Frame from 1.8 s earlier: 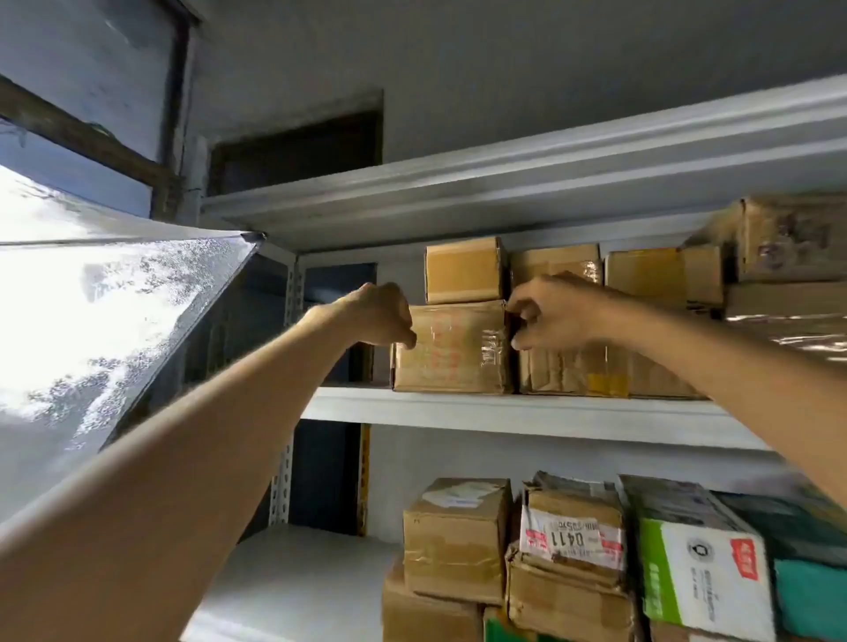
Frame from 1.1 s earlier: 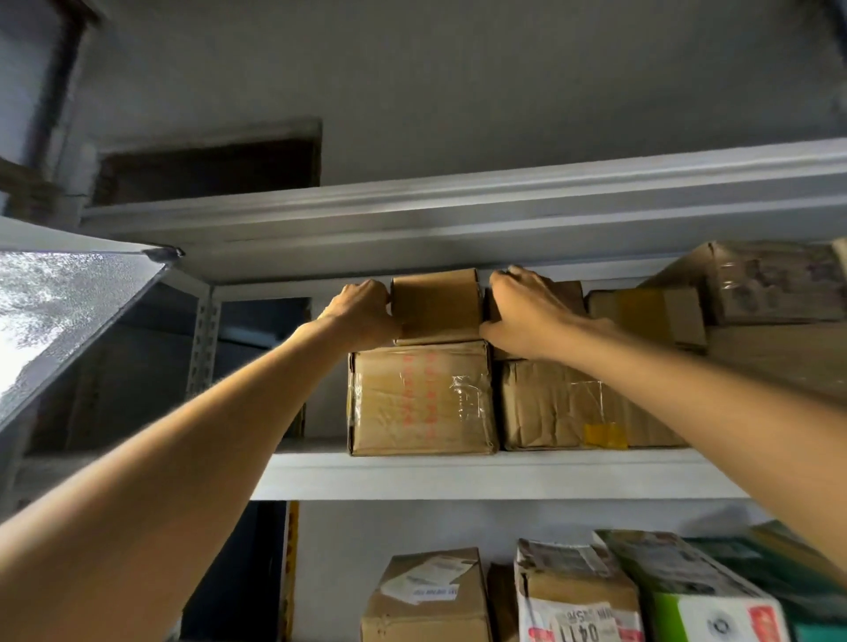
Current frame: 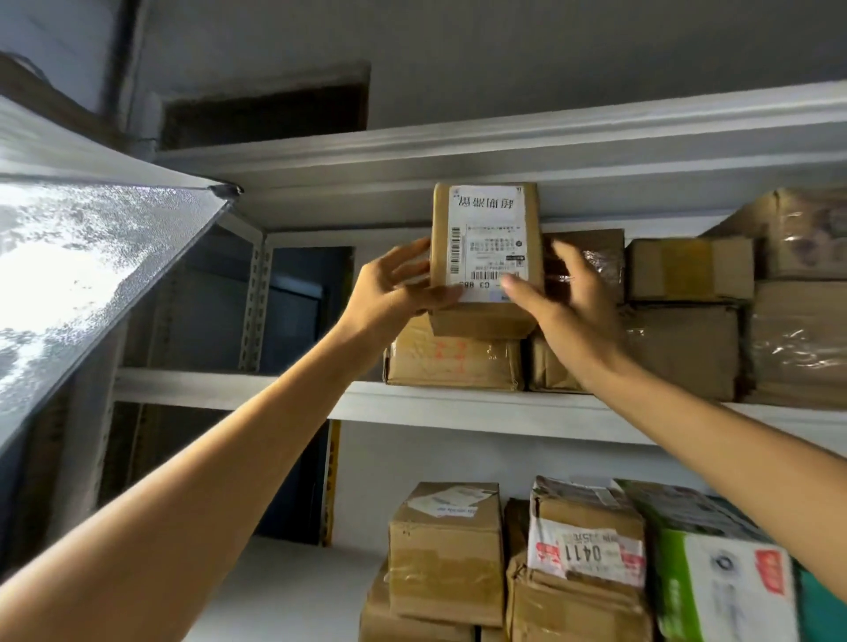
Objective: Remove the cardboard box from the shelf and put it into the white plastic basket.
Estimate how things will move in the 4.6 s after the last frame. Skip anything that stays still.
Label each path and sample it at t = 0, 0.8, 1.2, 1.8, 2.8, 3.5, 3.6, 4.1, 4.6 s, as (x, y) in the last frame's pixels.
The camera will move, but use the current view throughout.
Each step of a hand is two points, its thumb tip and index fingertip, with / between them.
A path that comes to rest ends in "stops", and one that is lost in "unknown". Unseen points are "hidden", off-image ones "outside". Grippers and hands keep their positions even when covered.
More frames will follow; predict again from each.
small cardboard box with white label: (486, 258) (552, 264) outside hidden hidden hidden hidden hidden hidden
left hand: (461, 295)/(438, 248) (532, 326)/(488, 236) outside unknown
right hand: (503, 276)/(537, 235) (574, 311)/(621, 214) outside unknown

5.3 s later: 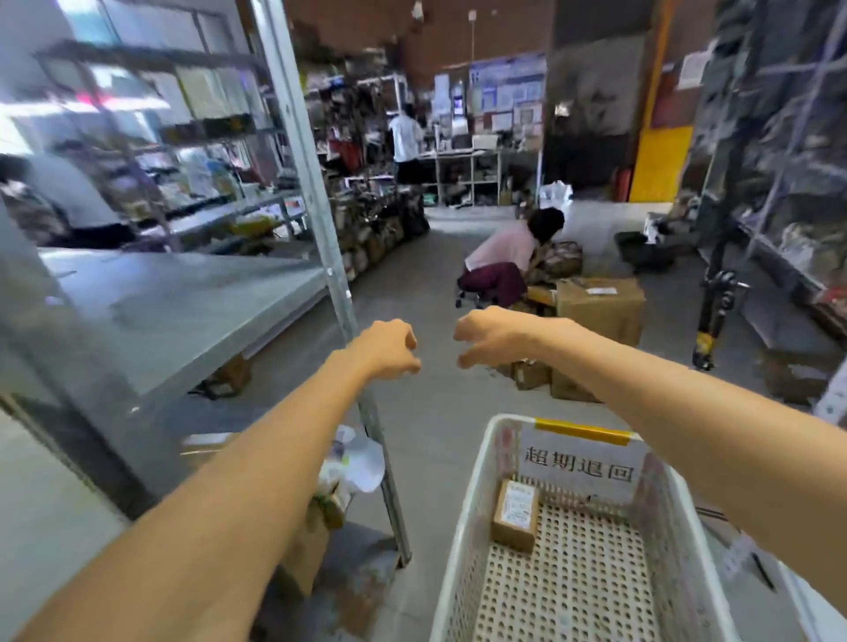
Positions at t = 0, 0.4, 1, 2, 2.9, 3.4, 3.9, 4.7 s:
left hand: (418, 368)/(412, 348) (251, 472)/(249, 430) unknown
right hand: (455, 364)/(459, 340) (324, 456)/(324, 407) unknown

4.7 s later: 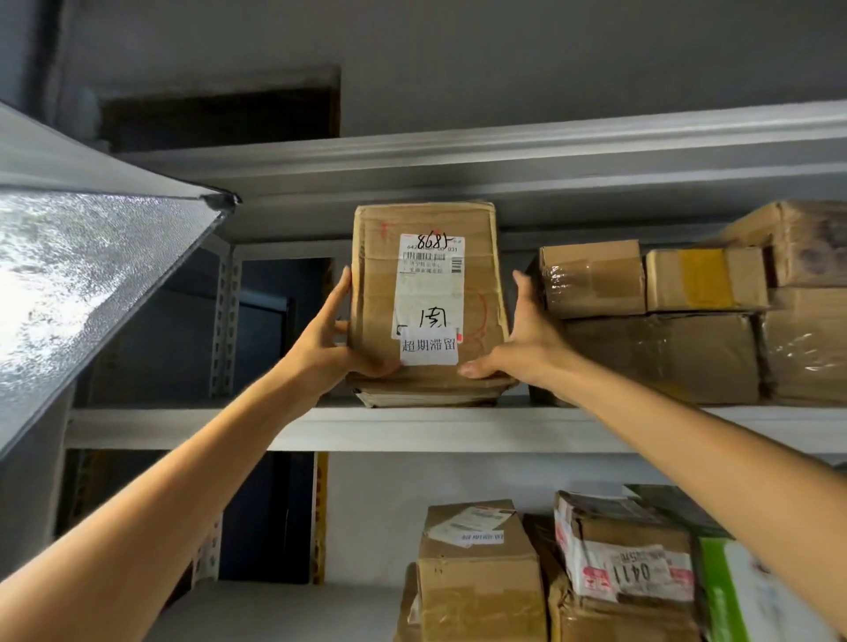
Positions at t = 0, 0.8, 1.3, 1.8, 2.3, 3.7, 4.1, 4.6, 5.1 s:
large cardboard box marked 8685: (427, 303) (452, 257) outside hidden hidden hidden hidden hidden hidden
left hand: (391, 370)/(356, 269) (401, 329)/(343, 210) outside/(721, 234) unknown
right hand: (457, 372)/(508, 274) (516, 354)/(565, 210) outside unknown

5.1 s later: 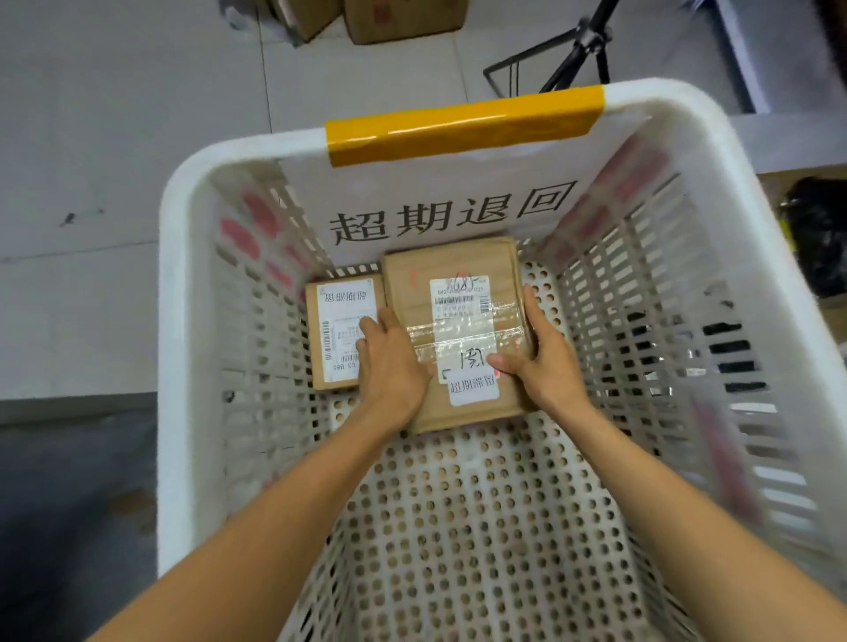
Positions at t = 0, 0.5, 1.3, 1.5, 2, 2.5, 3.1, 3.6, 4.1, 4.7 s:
large cardboard box marked 8685: (459, 334) (478, 366) stops
left hand: (431, 364)/(387, 303) (464, 378)/(444, 313) unknown
right hand: (482, 358)/(522, 286) (505, 405)/(513, 291) unknown

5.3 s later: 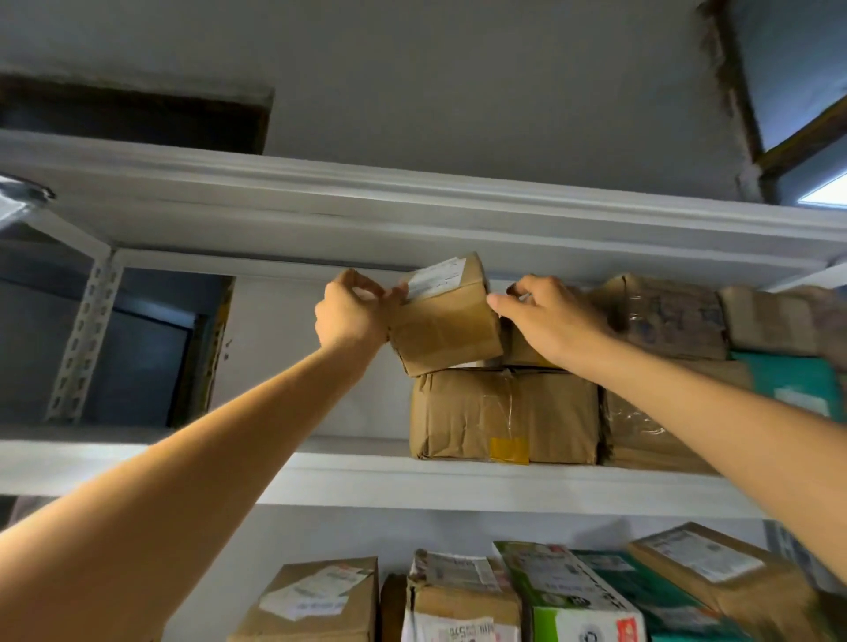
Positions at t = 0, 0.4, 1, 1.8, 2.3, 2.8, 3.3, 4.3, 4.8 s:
small taped cardboard box with check-marked label: (443, 316) (451, 297) (484, 314) hidden hidden hidden hidden hidden hidden
left hand: (408, 276)/(382, 288) (433, 323)/(403, 277) (472, 369)/(408, 262) unknown
right hand: (486, 290)/(500, 297) (469, 313)/(507, 272) (513, 375)/(560, 253) unknown

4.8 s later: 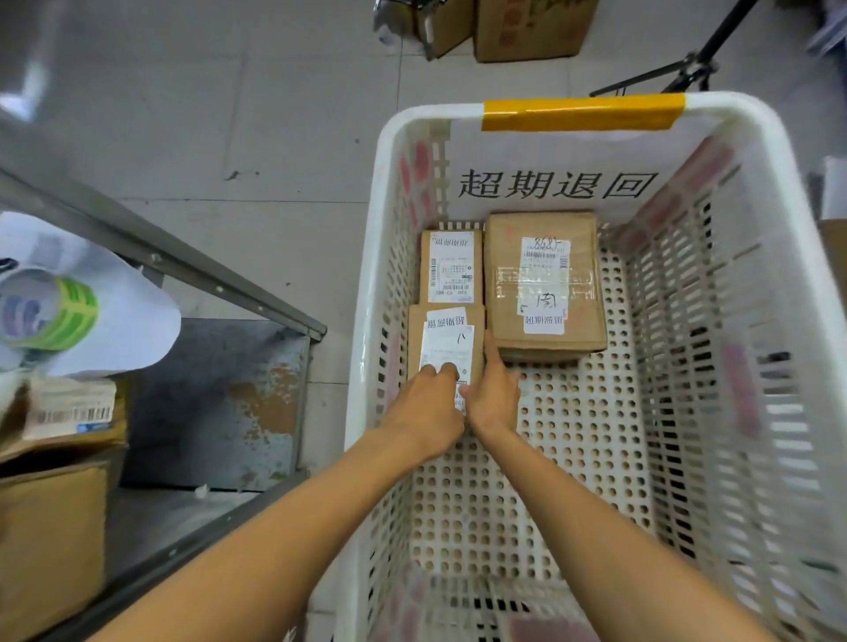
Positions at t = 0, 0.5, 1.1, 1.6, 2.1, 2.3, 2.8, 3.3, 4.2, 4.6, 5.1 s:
small taped cardboard box with check-marked label: (446, 351) (447, 346) (467, 397) (467, 397) (467, 397) hidden hidden hidden hidden hidden hidden
right hand: (470, 386)/(487, 329) (443, 388)/(455, 335) (525, 341)/(511, 314) unknown

